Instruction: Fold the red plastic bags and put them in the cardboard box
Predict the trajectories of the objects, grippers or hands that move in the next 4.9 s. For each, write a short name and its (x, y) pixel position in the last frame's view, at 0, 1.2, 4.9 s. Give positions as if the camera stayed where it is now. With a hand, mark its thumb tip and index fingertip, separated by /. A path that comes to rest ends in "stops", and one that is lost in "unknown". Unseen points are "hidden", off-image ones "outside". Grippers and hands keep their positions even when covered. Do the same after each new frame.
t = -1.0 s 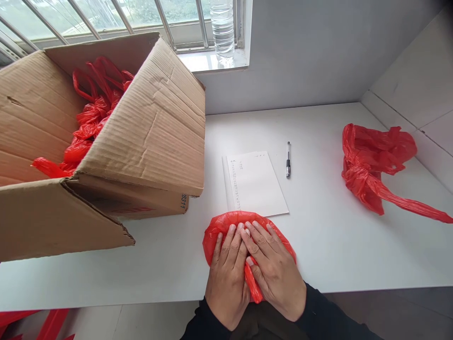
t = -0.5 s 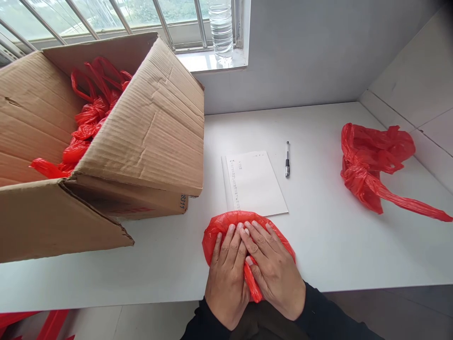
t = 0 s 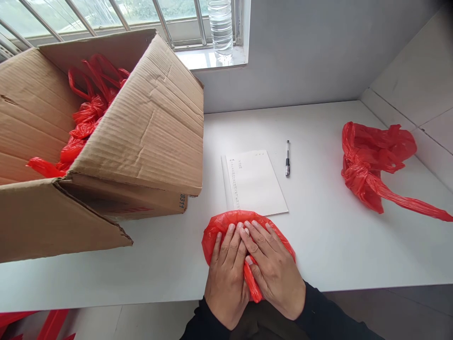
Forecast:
red plastic bag: (248, 241) (230, 260) hidden
red plastic bag: (367, 184) (367, 184) (308, 207)
left hand: (245, 260)/(250, 233) (213, 267)/(203, 236) (257, 236)/(259, 215)
right hand: (250, 259)/(241, 231) (250, 279)/(248, 241) (320, 213)/(315, 192)

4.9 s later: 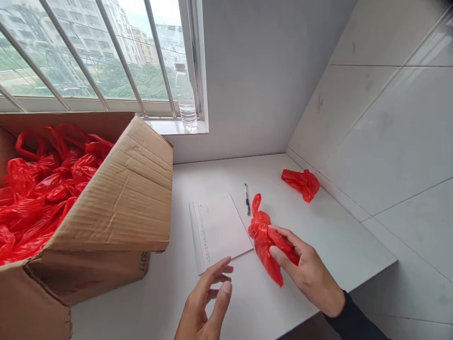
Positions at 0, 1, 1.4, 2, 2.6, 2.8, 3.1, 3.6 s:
red plastic bag: (268, 243) (223, 311) (231, 309) (236, 312) (238, 308) (237, 311) stops
left hand: (229, 283)/(230, 261) (202, 316)/(205, 288) (217, 310)/(221, 303) (206, 313)/(207, 321) (200, 301)/(206, 305) (196, 300)/(204, 299) (202, 305)/(207, 292) (183, 314)/(189, 290)
right hand: (275, 246)/(270, 229) (264, 286)/(259, 274) (263, 288)/(258, 285) (268, 277)/(266, 277) (275, 266)/(271, 263) (283, 266)/(280, 263) (268, 277)/(266, 262) (285, 260)/(279, 248)

